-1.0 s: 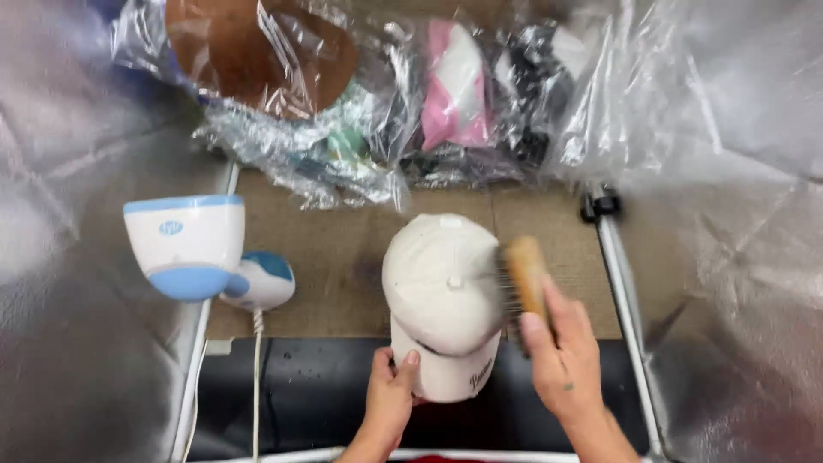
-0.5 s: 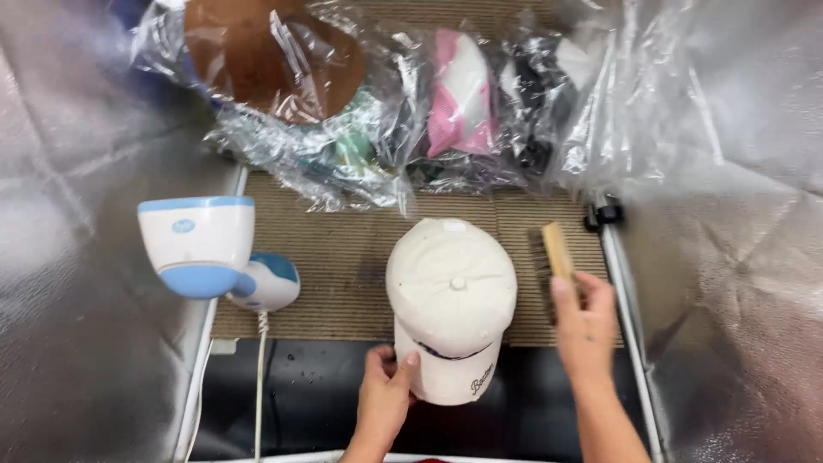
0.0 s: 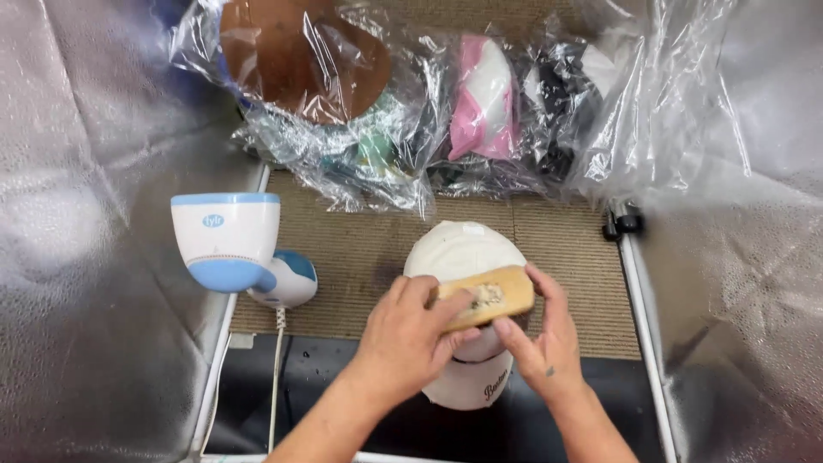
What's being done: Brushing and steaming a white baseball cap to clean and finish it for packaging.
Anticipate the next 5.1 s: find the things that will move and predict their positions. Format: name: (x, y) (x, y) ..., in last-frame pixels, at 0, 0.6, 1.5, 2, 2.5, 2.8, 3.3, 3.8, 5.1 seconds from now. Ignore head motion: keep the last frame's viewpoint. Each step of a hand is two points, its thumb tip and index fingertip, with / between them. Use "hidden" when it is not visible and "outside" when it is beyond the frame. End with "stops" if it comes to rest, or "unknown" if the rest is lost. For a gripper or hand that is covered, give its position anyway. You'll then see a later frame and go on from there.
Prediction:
wooden bristle brush: (481, 298) (417, 222) (386, 305) (473, 337) (411, 321) (380, 337) (602, 310) (595, 317) (595, 317)
left hand: (478, 336)/(470, 296) (415, 226)/(406, 238) (394, 317)/(381, 300) (474, 374)/(478, 371) (421, 350)/(394, 320) (390, 368)/(361, 330) (428, 367)/(431, 363) (430, 295)/(398, 290) (426, 246)/(398, 234)
right hand: (502, 322)/(533, 268) (480, 343)/(516, 294) (489, 259)/(502, 254) (500, 254)/(502, 257) (499, 253)/(505, 257) (516, 283)/(528, 277) (579, 324)/(620, 293) (513, 298)/(530, 283) (508, 254)/(520, 241)

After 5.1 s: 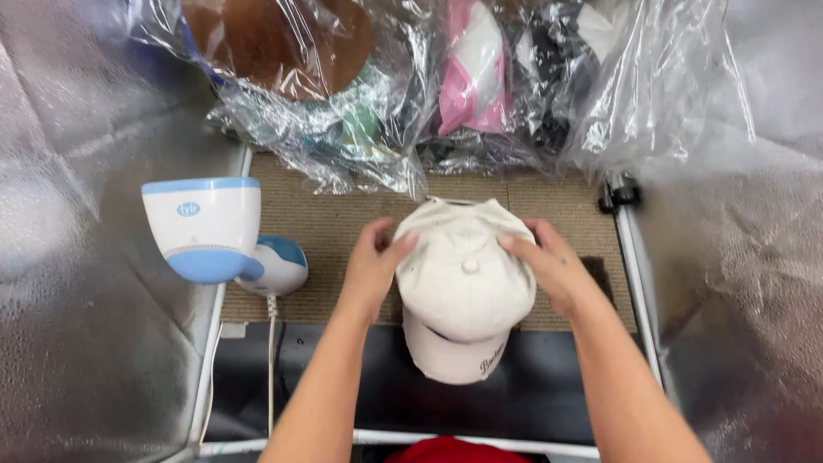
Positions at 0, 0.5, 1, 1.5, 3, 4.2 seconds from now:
white baseball cap: (463, 286) (461, 215) (461, 205) (469, 342) (469, 363) (458, 354)
left hand: (416, 233)/(388, 221) (428, 202)/(403, 214) (451, 202)/(413, 207) (435, 357)/(418, 310) (394, 325)/(402, 331) (398, 346)/(407, 319)
right hand: (500, 238)/(513, 223) (494, 190)/(516, 191) (490, 197)/(514, 182) (526, 302)/(537, 311) (518, 344)/(484, 327) (476, 360)/(485, 368)

